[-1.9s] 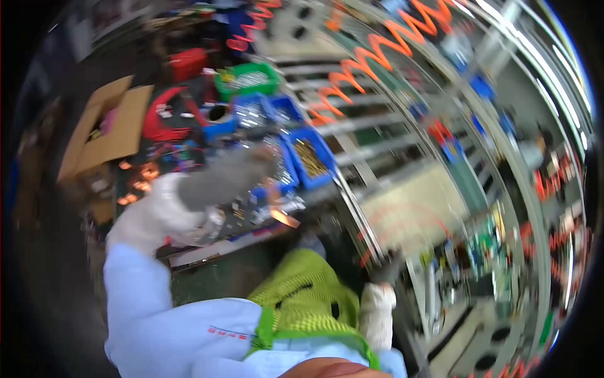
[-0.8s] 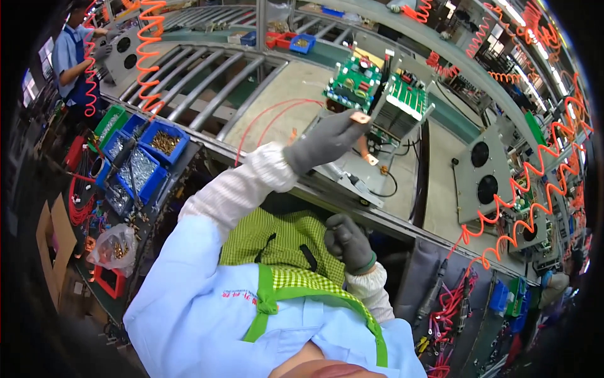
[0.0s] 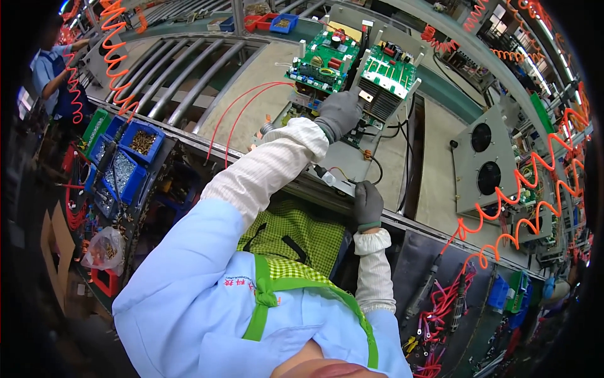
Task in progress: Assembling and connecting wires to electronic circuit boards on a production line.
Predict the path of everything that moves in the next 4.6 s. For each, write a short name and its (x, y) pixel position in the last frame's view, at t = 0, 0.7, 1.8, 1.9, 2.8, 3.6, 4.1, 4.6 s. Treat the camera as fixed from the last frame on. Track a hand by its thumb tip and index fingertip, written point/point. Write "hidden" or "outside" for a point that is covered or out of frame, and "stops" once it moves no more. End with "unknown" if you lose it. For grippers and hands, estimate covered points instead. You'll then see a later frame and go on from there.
copper strip with hole: (365, 96) (325, 70) (327, 68) (328, 68) (331, 69) hidden hidden hidden
metal chassis with green circuit boards: (344, 94) (321, 90) (316, 86) stops
beige pallet board: (281, 115) (256, 108) (249, 102) stops
black cable with ring terminal: (394, 130) (394, 130) (394, 130) (394, 130) (369, 132) (362, 132) stops
left hand: (361, 98)/(355, 94) (327, 78)/(318, 77) (325, 86)/(321, 84) (327, 82)/(324, 82) (329, 80)/(326, 81) (325, 83)/(323, 90) (337, 88)/(335, 86) (337, 89)/(334, 86)
right hand: (358, 184)/(360, 187) (332, 175)/(335, 179) (428, 142)/(434, 146) (396, 145)/(407, 140) (402, 105)/(392, 110) (402, 96)/(395, 90) (351, 54)/(354, 53) (341, 57)/(346, 56)

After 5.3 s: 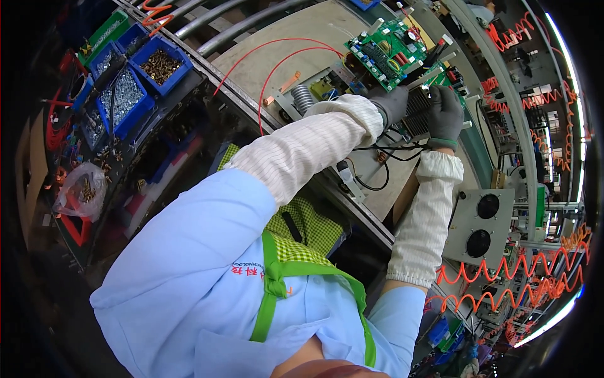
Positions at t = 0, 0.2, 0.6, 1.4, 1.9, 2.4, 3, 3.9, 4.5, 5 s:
copper strip with hole: (288, 83) (288, 83) (288, 83) (288, 83) (288, 83) (311, 92) (385, 129) (441, 135) hidden hidden
left hand: (402, 101)/(398, 99) (406, 99)/(402, 97) (403, 92)/(403, 98) (396, 130)/(393, 121) (250, 77)/(249, 74) (313, 73)/(300, 73) (377, 128)/(395, 122) (429, 133)/(431, 136) (440, 124)/(439, 134) (441, 117)/(441, 129)
right hand: (433, 89)/(436, 88) (433, 88)/(436, 87) (432, 89)/(435, 85) (428, 100)/(434, 88) (472, 126)/(475, 113) (419, 180)/(415, 166) (393, 172)/(406, 152) (427, 133)/(432, 136) (422, 129)/(424, 127) (420, 128)/(421, 129)

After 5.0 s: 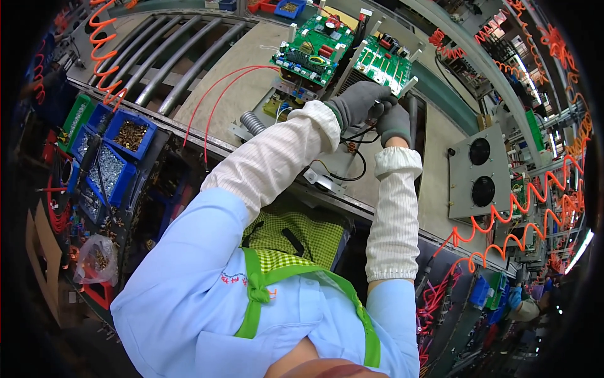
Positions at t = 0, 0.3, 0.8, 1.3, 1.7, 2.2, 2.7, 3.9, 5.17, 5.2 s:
black cable with ring terminal: (366, 134) (367, 134) (368, 134) (374, 133) (374, 132) (373, 132) (374, 132) (371, 122) (389, 116) (388, 117)
left hand: (388, 86)/(393, 98) (386, 83)/(391, 96) (388, 84)/(393, 97) (391, 86)/(395, 97) (391, 86)/(395, 101) (391, 85)/(395, 101) (391, 84)/(395, 99) (375, 133)/(377, 112) (380, 128)/(383, 128) (380, 129)/(383, 129)
right hand: (378, 105)/(381, 106) (386, 106)/(388, 112) (385, 109)/(388, 113) (416, 97)/(415, 91) (401, 90)/(402, 84) (400, 90)/(399, 83) (404, 103)/(400, 89) (374, 119)/(378, 112) (387, 127)/(385, 126) (387, 127)/(385, 127)

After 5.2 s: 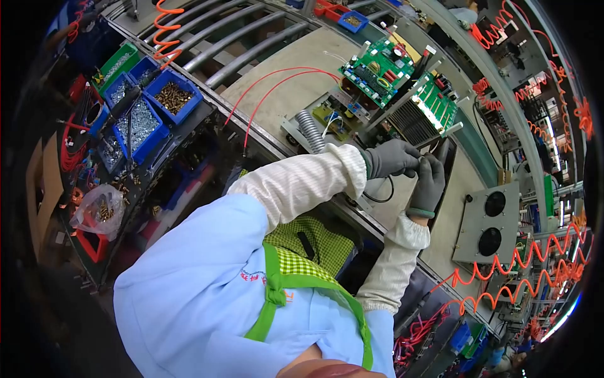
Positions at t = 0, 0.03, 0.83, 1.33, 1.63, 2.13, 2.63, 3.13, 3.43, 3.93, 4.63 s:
black pneumatic screwdriver: (413, 314) (413, 314) (420, 310) (423, 309) (495, 291) (537, 158) (523, 138) (517, 125) (514, 122) (511, 110) (507, 103)
black cable with ring terminal: (427, 151) (426, 152) (403, 167) (403, 159) (404, 159) (418, 158) stops
left hand: (419, 160)/(420, 161) (419, 161)/(420, 162) (417, 135)/(418, 141) (414, 130)/(417, 130) (410, 124)/(411, 127) (426, 127)/(425, 126) (430, 130)/(430, 129) stops
right hand: (425, 161)/(423, 160) (425, 161)/(423, 160) (418, 281)/(437, 283) (406, 309)/(424, 313) (466, 270)/(485, 260) (529, 132)/(528, 128) (521, 119)/(518, 121) (519, 108)/(516, 104) (515, 104)/(507, 101) (510, 89)/(499, 88) (500, 81)/(496, 83)

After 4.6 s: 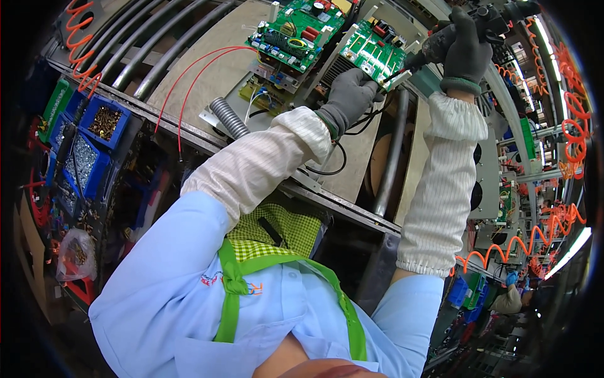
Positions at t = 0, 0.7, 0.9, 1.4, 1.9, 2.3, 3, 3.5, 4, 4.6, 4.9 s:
black pneumatic screwdriver: (464, 36) (470, 44) (471, 45) (467, 41) (470, 41) (468, 39) (469, 43) (468, 37) (450, 49) (447, 46) (447, 44)
left hand: (376, 82)/(379, 82) (376, 86)/(382, 87) (375, 85)/(381, 86) (374, 86)/(380, 87) (376, 84)/(380, 87) (373, 87)/(379, 89) (373, 86)/(379, 88) (388, 94)/(384, 100) (374, 78)/(367, 95) stops
right hand: (455, 16)/(449, 19) (468, 22)/(457, 30) (469, 22)/(457, 30) (467, 19)/(454, 28) (465, 18)/(455, 29) (461, 18)/(455, 27) (463, 20)/(457, 32) (463, 21)/(450, 23) (481, 24)/(468, 22) (502, 36)/(485, 25) (502, 25)/(486, 19)

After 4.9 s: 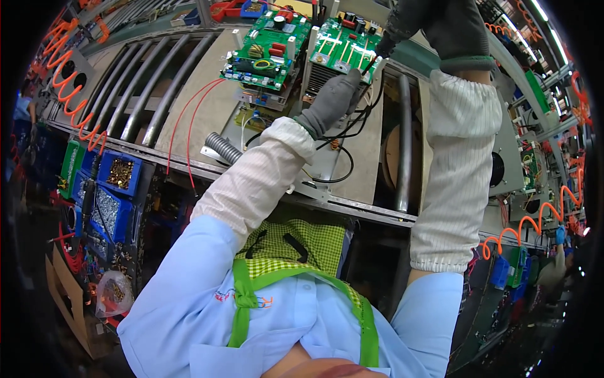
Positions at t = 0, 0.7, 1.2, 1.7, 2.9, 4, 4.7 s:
black pneumatic screwdriver: (408, 14) (416, 11) (418, 10) (428, 1) (426, 1) (455, 9) (347, 106)
left hand: (355, 70)/(354, 96) (360, 70)/(362, 92) (363, 75)/(367, 89) (364, 72)/(367, 91) (367, 73)/(373, 92) (314, 80)/(328, 86) (330, 100)/(342, 89)
right hand: outside outside outside outside outside outside (327, 122)/(333, 97)

